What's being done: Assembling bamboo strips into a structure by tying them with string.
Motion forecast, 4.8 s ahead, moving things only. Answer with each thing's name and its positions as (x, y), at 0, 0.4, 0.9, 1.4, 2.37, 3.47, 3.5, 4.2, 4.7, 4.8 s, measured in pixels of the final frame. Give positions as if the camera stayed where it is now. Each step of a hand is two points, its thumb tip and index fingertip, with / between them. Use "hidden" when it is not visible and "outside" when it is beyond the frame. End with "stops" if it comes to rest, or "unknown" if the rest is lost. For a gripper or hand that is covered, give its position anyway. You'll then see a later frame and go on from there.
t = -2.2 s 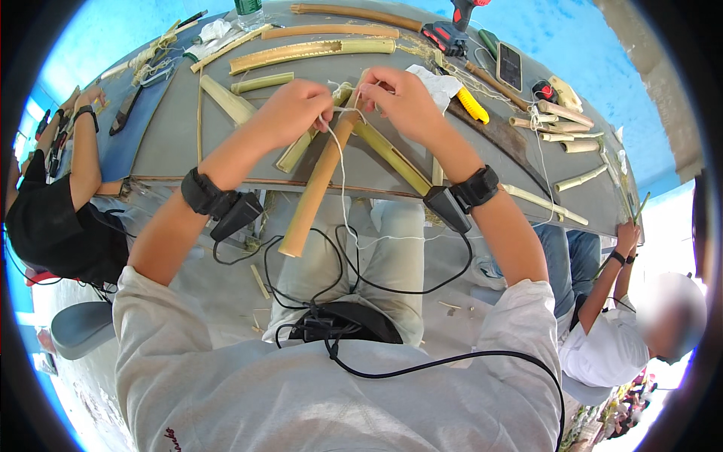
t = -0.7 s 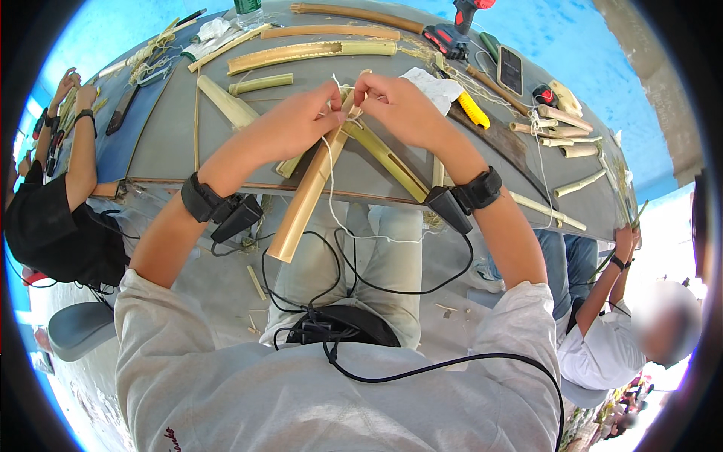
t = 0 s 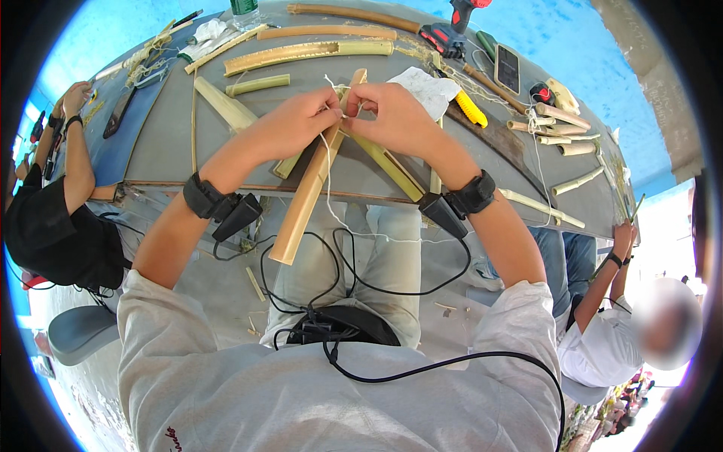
white string: (329, 181) (329, 181) (329, 181) (328, 182) (320, 180) (354, 177) (354, 177) (355, 179) (361, 178) (362, 179)
left hand: (338, 112)/(331, 115) (347, 122)/(338, 118) (345, 118)/(332, 117) (343, 118)/(333, 115) (316, 117)/(314, 126) (339, 108)/(350, 103) (340, 108)/(349, 105) (337, 102)/(333, 106) (332, 100)/(333, 100) (333, 99)/(334, 98)
right hand: (347, 127)/(355, 114) (354, 120)/(368, 110) (361, 127)/(375, 119) (367, 120)/(386, 117) (359, 100)/(361, 97) (366, 94)/(355, 73) (366, 94)/(355, 73) (371, 103)/(375, 96) (345, 104)/(346, 95) (345, 103)/(345, 95)

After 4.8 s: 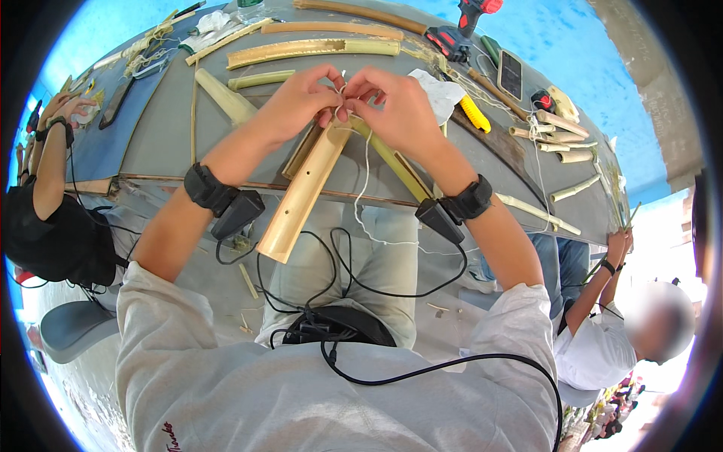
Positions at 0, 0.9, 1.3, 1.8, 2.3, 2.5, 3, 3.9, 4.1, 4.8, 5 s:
tied bamboo assembly: (315, 168) (317, 169) (316, 168) (317, 167) (316, 166) (317, 166) (316, 165) (324, 160) (334, 163) (363, 135) (369, 246)
white string: (366, 181) (366, 181) (367, 181) (367, 181) (367, 178) (364, 181) (365, 180) (383, 173) (379, 177) (358, 220) (381, 286)
left hand: (340, 98)/(341, 97) (344, 106)/(339, 100) (344, 107)/(336, 98) (345, 108)/(333, 96) (340, 102)/(328, 99) (338, 101)/(326, 99) (326, 90)/(313, 100) (310, 136)/(291, 131) (321, 188)/(303, 171) (320, 238)/(299, 199) (274, 265)/(284, 237)
right hand: (352, 103)/(352, 94) (357, 105)/(353, 99) (356, 106)/(354, 105) (358, 100)/(354, 103) (362, 112)/(370, 111) (366, 111)/(373, 109) (372, 101)/(378, 101) (397, 133)/(401, 136) (390, 211)/(390, 186) (455, 219)/(511, 173) (507, 250)/(519, 214)

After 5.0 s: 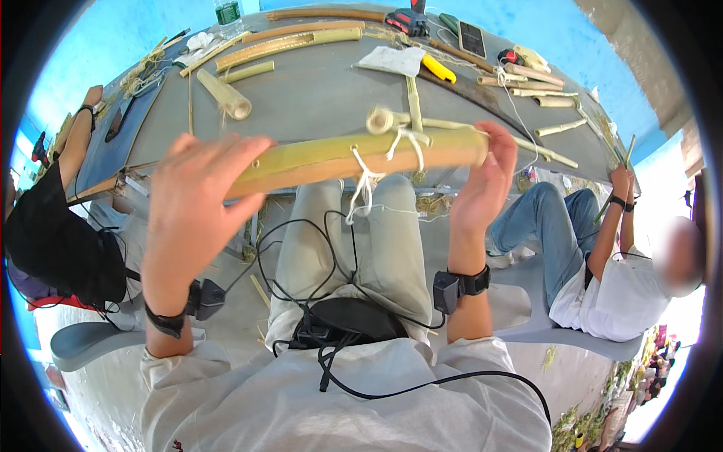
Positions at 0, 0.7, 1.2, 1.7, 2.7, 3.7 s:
tied bamboo assembly: (345, 158) (365, 251) (353, 242) (336, 215) (358, 171) (309, 241)
white string: (364, 198) (340, 271) (317, 260) (358, 259) (365, 232) (397, 264)
left hand: (258, 190)/(263, 149) (283, 264)/(280, 232) (273, 261)/(264, 234) (262, 237)/(254, 220) (298, 211)/(271, 190) (288, 274)/(284, 253)
right hand: (490, 155)/(492, 124) (387, 256)/(381, 217) (434, 201)/(445, 191) (424, 257)/(425, 233) (336, 232)/(349, 191) (466, 283)/(464, 284)

